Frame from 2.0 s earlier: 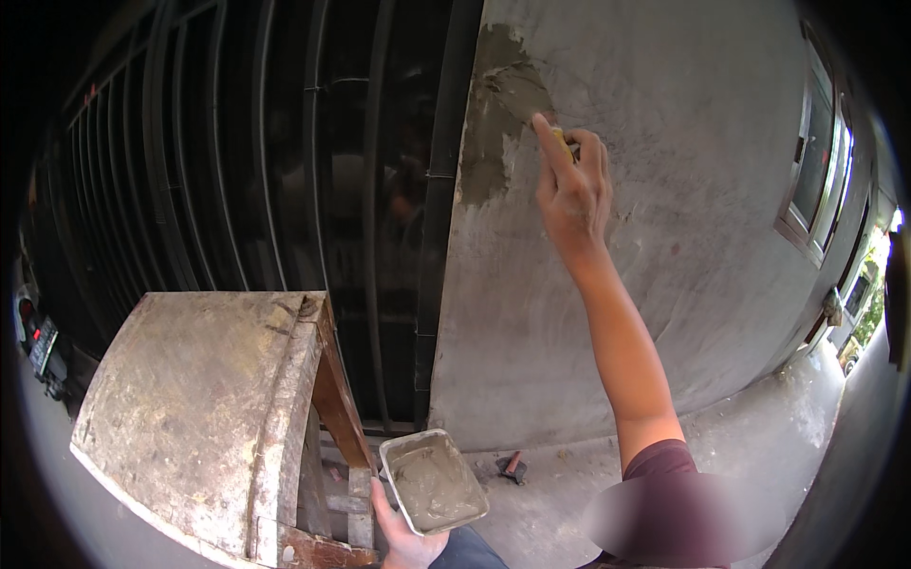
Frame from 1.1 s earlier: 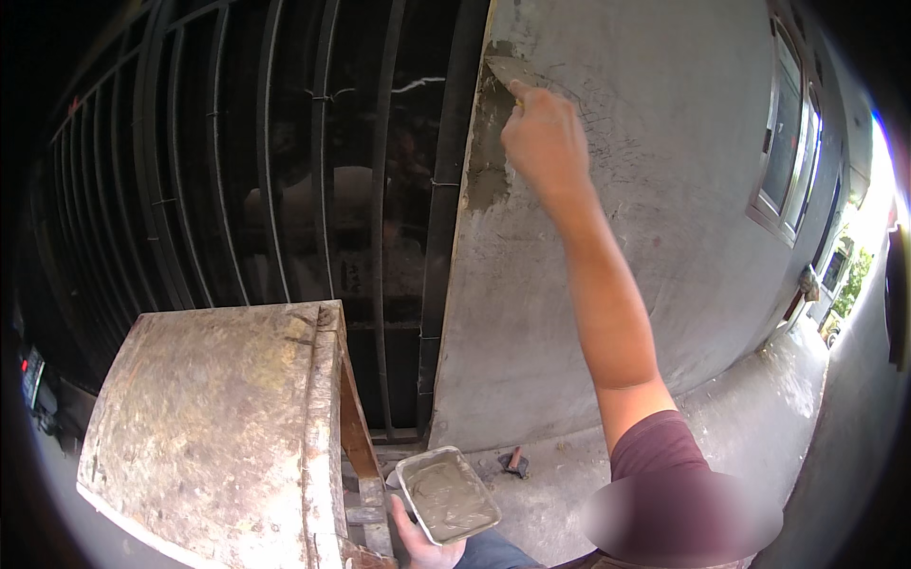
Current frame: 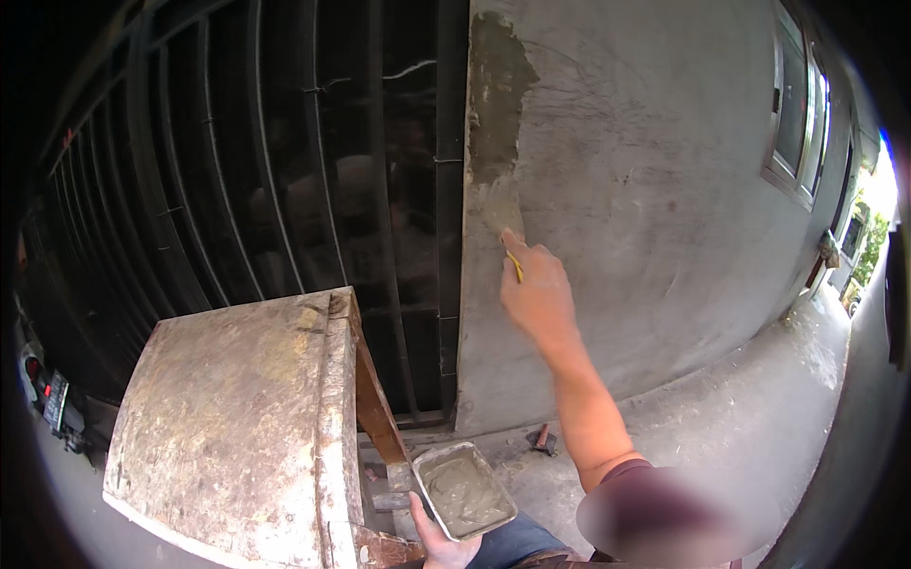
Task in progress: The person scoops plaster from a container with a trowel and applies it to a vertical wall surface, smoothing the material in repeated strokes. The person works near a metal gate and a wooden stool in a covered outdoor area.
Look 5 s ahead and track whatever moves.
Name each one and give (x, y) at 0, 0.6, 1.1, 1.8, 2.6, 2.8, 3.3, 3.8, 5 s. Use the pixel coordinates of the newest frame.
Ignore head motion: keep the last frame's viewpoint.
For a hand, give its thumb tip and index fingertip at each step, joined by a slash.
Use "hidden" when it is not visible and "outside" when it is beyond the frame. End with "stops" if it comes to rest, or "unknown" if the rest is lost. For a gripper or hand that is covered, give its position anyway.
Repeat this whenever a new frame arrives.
yellow-handled putty knife: (508, 236) (502, 128) (518, 171) (516, 202) (502, 230) (511, 255) (535, 320) (534, 394) (590, 379)
rectangular plastic tub of plaster: (464, 491) (472, 492) (465, 495) (468, 499) (468, 502) (467, 506) (474, 445) (474, 403) (446, 400)
left hand: (416, 493)/(462, 464) (416, 496)/(460, 469) (410, 497)/(456, 471) (413, 498)/(457, 469) (414, 501)/(456, 475) (413, 506)/(454, 479) (416, 451)/(464, 419) (402, 417)/(457, 378) (401, 420)/(424, 384)
right hand: (517, 262)/(514, 229) (520, 158)/(515, 148) (517, 201)/(518, 166) (514, 230)/(517, 193) (493, 262)/(500, 230) (516, 272)/(516, 242) (553, 333)/(531, 314) (558, 404)/(540, 390) (599, 404)/(590, 381)

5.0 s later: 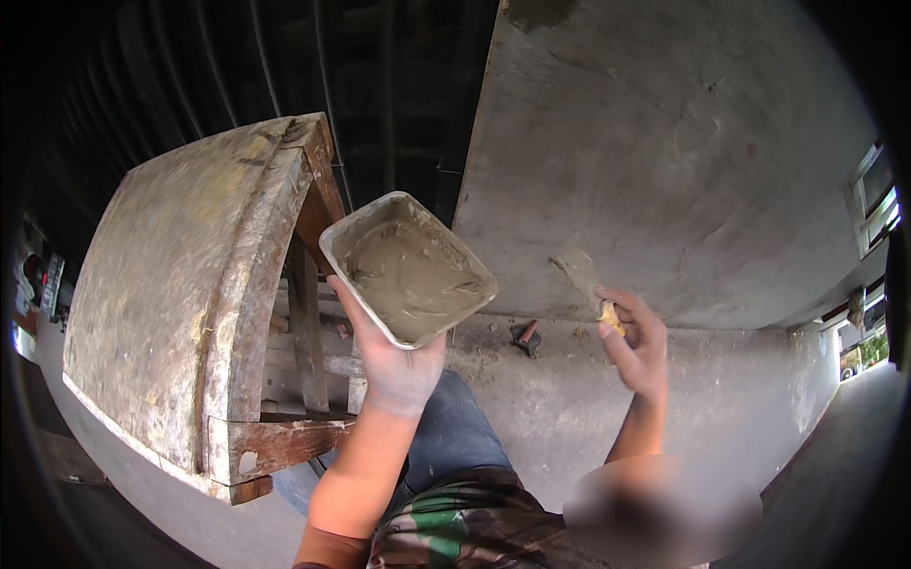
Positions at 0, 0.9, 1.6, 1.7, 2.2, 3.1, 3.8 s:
yellow-handled putty knife: (595, 296) (572, 339) (521, 353) (562, 338) outside (562, 35) (589, 8)
rectangular plastic tub of plaster: (408, 270) (407, 265) (407, 256) (408, 258) (415, 327) (419, 362) (417, 368)
left hand: (343, 286)/(388, 243) (342, 280)/(394, 232) (343, 274)/(390, 231) (344, 277)/(388, 233) (358, 336)/(396, 294) (369, 364)/(410, 327) (367, 369)/(406, 333)
right hand: (595, 331)/(594, 298) (567, 375)/(581, 330) (541, 381)/(530, 352) (568, 356)/(570, 325) outside (545, 80)/(557, 43) (587, 36)/(590, 15)

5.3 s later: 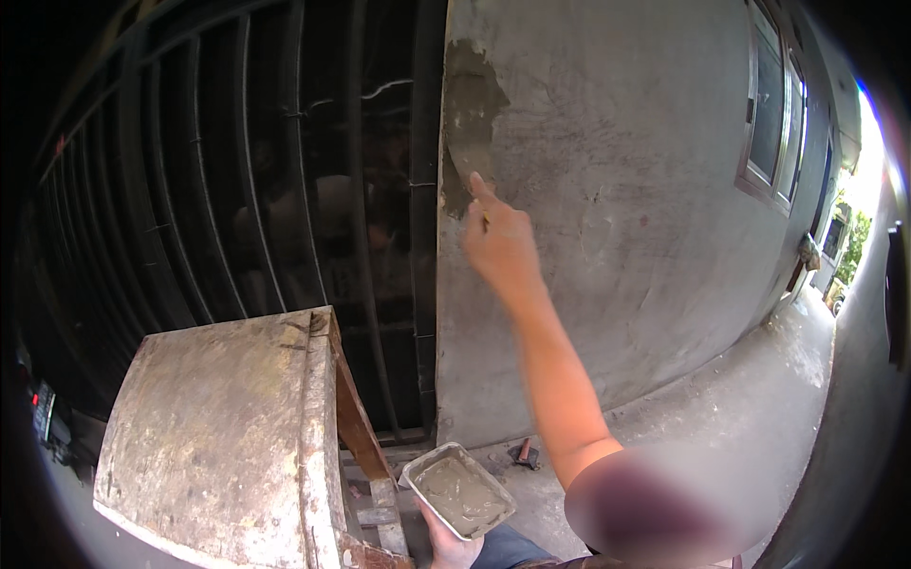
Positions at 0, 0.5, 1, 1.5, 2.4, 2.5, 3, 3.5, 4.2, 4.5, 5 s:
yellow-handled putty knife: (474, 176) (476, 104) (472, 180) (469, 240) (488, 237) (483, 201) (479, 228) (469, 258) (472, 227) (465, 217) (470, 203)
left hand: (420, 499)/(451, 466) (414, 496)/(448, 464) (413, 504)/(445, 473) (408, 514)/(439, 482) (409, 509)/(434, 477) unknown
right hand: (479, 198)/(478, 171) (475, 122)/(479, 103) (463, 212)/(471, 179) (459, 275)/(466, 241) (482, 259)/(484, 229) (479, 229)/(484, 198) (476, 251)/(476, 222) (469, 268)/(472, 235) (463, 258)/(472, 221) (453, 250)/(464, 216) (461, 235)/(475, 200)

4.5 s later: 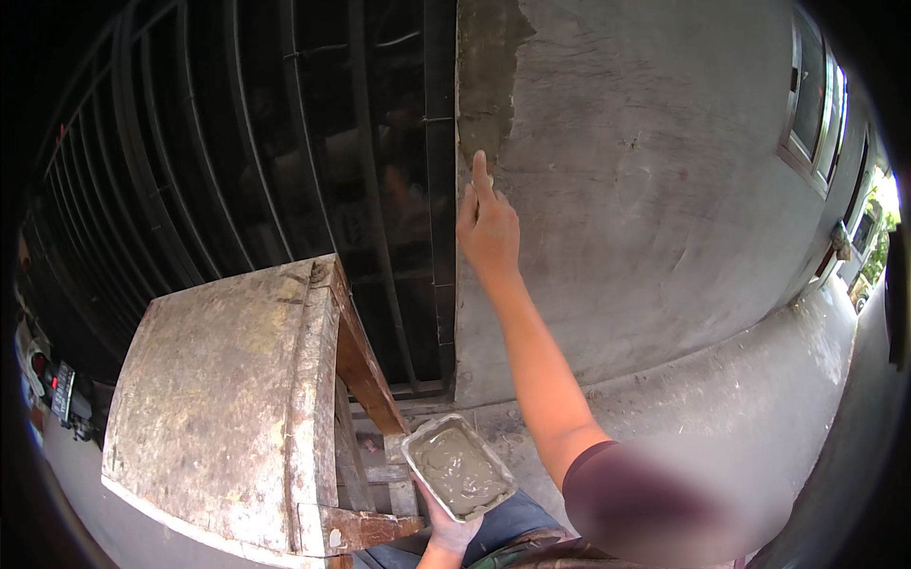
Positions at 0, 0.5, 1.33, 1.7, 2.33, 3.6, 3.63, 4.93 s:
yellow-handled putty knife: (481, 158) (484, 141) (476, 172) (494, 211) (491, 194) (459, 418) (459, 420) (482, 324)
rectangular plastic tub of plaster: (458, 468) (455, 469) (457, 468) (456, 471) (454, 468) (450, 447) stops
left hand: (417, 475)/(443, 442) (412, 478)/(439, 444) (412, 476)/(442, 440) (413, 479)/(439, 445) (412, 476)/(443, 442) (402, 453)/(447, 416) (405, 452)/(449, 416) (410, 452)/(441, 418)
right hand: (468, 193)/(480, 157) (475, 176)/(490, 138) (465, 205)/(474, 165) (491, 231)/(494, 192) (498, 221)/(493, 181) (496, 425)/(455, 399) (496, 425)/(454, 400) (507, 344)/(495, 323)

